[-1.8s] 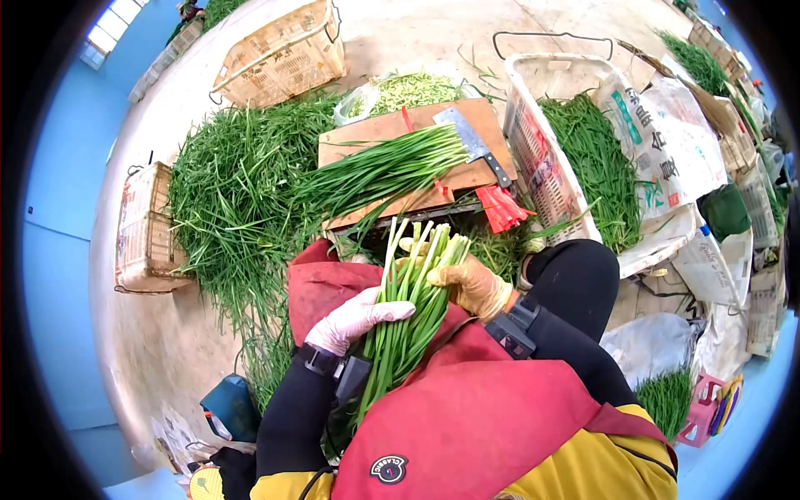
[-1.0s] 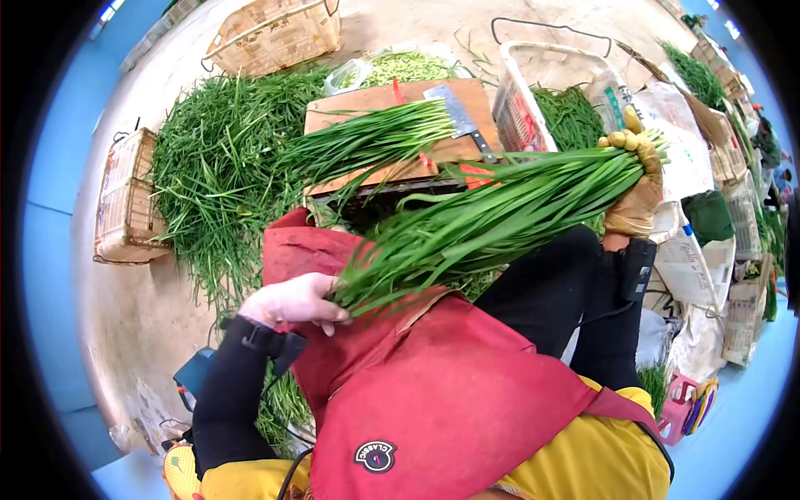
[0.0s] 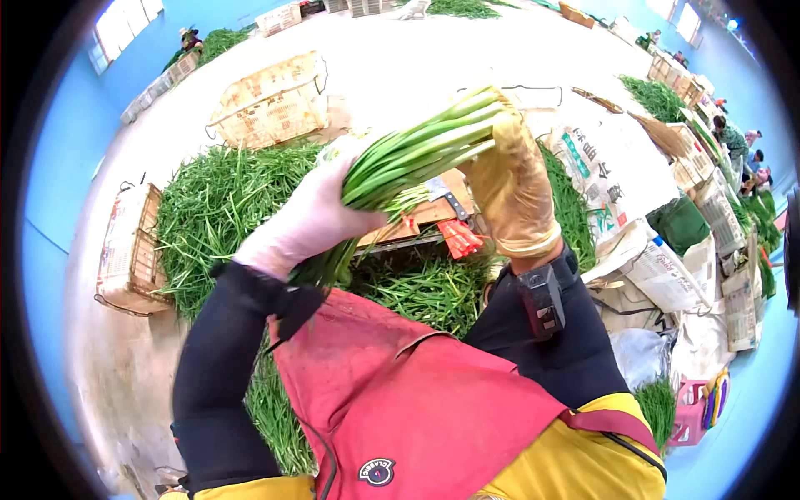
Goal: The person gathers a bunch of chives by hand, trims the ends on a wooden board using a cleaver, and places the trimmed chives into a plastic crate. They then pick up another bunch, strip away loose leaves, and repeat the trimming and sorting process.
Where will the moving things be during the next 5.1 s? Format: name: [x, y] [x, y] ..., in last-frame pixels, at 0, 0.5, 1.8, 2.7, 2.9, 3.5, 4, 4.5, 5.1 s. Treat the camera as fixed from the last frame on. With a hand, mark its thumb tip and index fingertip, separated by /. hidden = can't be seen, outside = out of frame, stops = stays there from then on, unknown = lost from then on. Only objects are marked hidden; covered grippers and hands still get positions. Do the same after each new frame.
bunch of green chives: [394, 165] [367, 320] [371, 307] [377, 311] [377, 311] [377, 310] [377, 308] [376, 311] [381, 312]
left hand: [382, 209]/[388, 149] [371, 349]/[387, 320] [372, 332]/[384, 310] [369, 329]/[388, 319] [370, 329]/[387, 320] [371, 329]/[386, 317] [368, 327]/[388, 315] [366, 330]/[387, 319] [378, 337]/[391, 321]
right hand: [506, 119]/[479, 84] [409, 264]/[395, 252] [456, 251]/[444, 242] [399, 266]/[397, 270] [400, 265]/[400, 273] [402, 266]/[408, 275] [405, 269]/[405, 270] [410, 276]/[403, 273] [415, 249]/[408, 242]

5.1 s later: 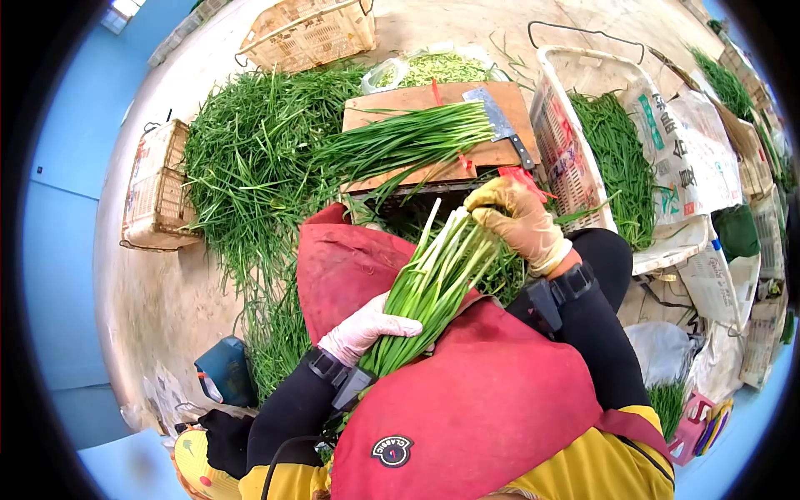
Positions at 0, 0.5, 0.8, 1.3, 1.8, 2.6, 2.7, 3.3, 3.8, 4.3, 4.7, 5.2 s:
bunch of green chives: [428, 290] [423, 315] [411, 291] [423, 279] [528, 239] [581, 190] [566, 179] [436, 104] [446, 98] [410, 98] stops
left hand: [421, 325]/[437, 298] [430, 330]/[441, 302] [401, 326]/[420, 292] [411, 278]/[445, 293] [390, 305]/[404, 291] [541, 230]/[510, 117] [519, 197]/[510, 115] [402, 115]/[421, 70] [438, 145]/[435, 91] [457, 150]/[445, 93] [454, 154]/[444, 100] [453, 154]/[445, 100]
right hand: [478, 212]/[471, 202] [411, 254]/[420, 250] [565, 136]/[562, 125] [449, 236]/[401, 201] [670, 140]/[652, 112] [581, 126]/[575, 96] [573, 116]/[571, 85] [579, 109]/[575, 100] [495, 128]/[497, 87] [479, 135]/[464, 92] [463, 114]/[459, 111] [465, 118]/[461, 115]

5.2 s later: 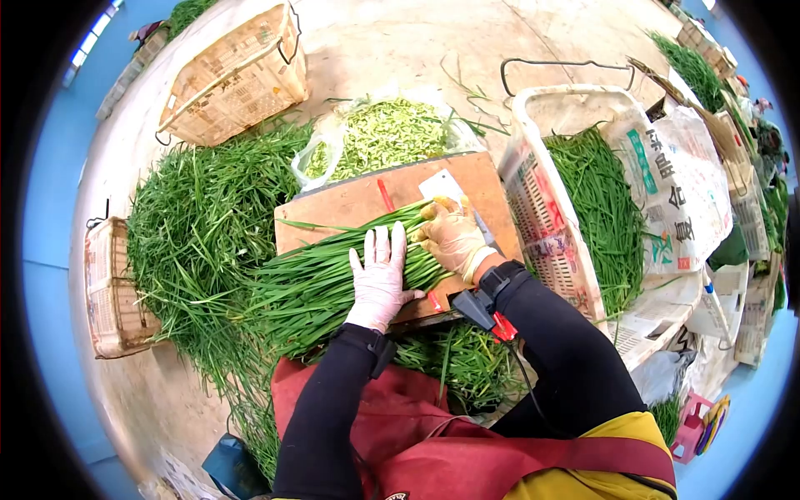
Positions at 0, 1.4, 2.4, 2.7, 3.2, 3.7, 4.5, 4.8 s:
a few loose chive stalks: hidden hidden hidden hidden hidden [601, 296] [643, 280] [643, 315]
left hand: [418, 293]/[397, 222] [416, 307]/[405, 234] [397, 285]/[388, 209] [390, 275]/[379, 204] [398, 283]/[390, 212] [394, 283]/[401, 211] [591, 335]/[593, 309] [583, 341]/[584, 339]
right hand: [428, 239]/[421, 234] [440, 265]/[424, 215] [441, 205]/[433, 203] [439, 198]/[438, 199] [606, 205]/[597, 198] [624, 294]/[622, 275] [658, 292]/[656, 269] [654, 311]/[648, 291]

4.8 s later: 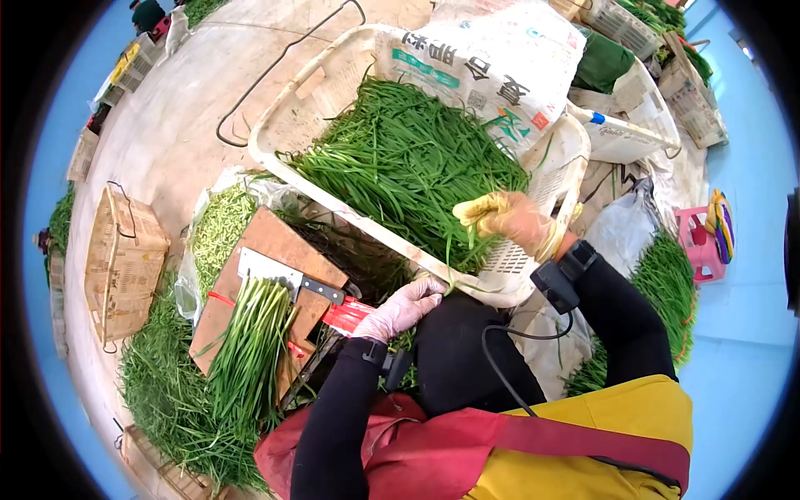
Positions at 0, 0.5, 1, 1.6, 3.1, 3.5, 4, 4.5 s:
a few loose chive stalks: [472, 237] [392, 269] [290, 411] [284, 441] [262, 449] [218, 365] hidden hidden
left hand: [440, 300]/[445, 295] [410, 283]/[400, 234] [291, 403]/[310, 378] [301, 430]/[306, 432] [275, 437]/[240, 415] [218, 386]/[203, 357] [266, 352]/[212, 332] [271, 362]/[226, 340]
right hand: [482, 224]/[460, 209] [448, 259]/[418, 233] [392, 418]/[363, 400] [305, 451]/[301, 436] [250, 454]/[244, 440] [221, 336]/[218, 333] [254, 311]/[251, 308] [262, 316]/[257, 316]

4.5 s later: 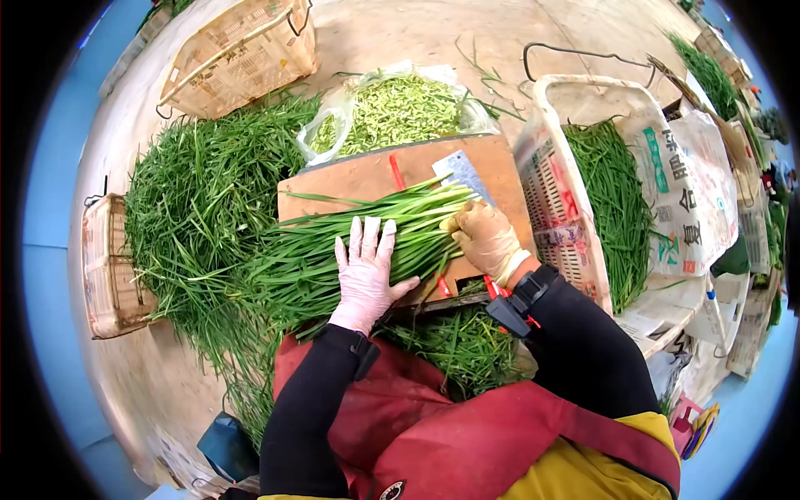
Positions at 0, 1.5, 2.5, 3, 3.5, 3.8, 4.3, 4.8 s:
bunch of green chives: hidden [533, 197] [533, 197] [540, 194] [560, 197] [591, 215] [600, 229] [600, 229]
left hand: [412, 278]/[388, 219] [425, 273]/[416, 208] [425, 274]/[412, 207] [428, 273]/[414, 205] stops
right hand: [458, 232]/[452, 227] [647, 251]/[637, 249] [556, 206]/[575, 191] [558, 209]/[570, 193] [575, 213]/[582, 200] [608, 235]/[610, 212] [644, 244]/[644, 236] [619, 173]/[620, 162]

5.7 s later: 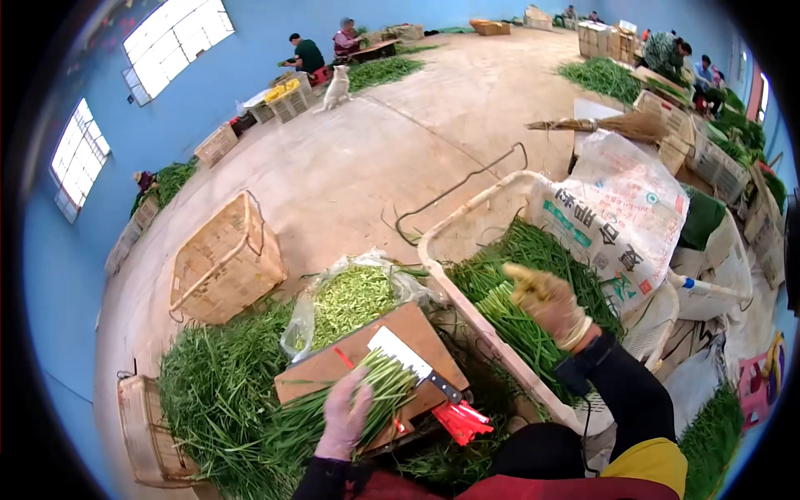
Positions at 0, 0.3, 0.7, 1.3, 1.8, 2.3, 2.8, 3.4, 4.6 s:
bunch of green chives: [525, 327] [525, 327] [525, 327] [525, 327] [525, 327] [525, 327] [514, 323] [531, 329] [604, 319]
left hand: [375, 390]/[361, 363] [361, 432]/[384, 433] outside outside [271, 498]/[253, 477] [295, 471]/[282, 457] [294, 461]/[283, 450] [348, 376]/[351, 356] [437, 383]/[432, 359]
right hand: [515, 296]/[509, 270] [409, 464]/[379, 450] [430, 465]/[413, 452] [473, 440]/[461, 426] [567, 334]/[570, 321] [508, 289]/[528, 267] [481, 314]/[492, 301] [513, 309]/[506, 298] [614, 284]/[621, 263]

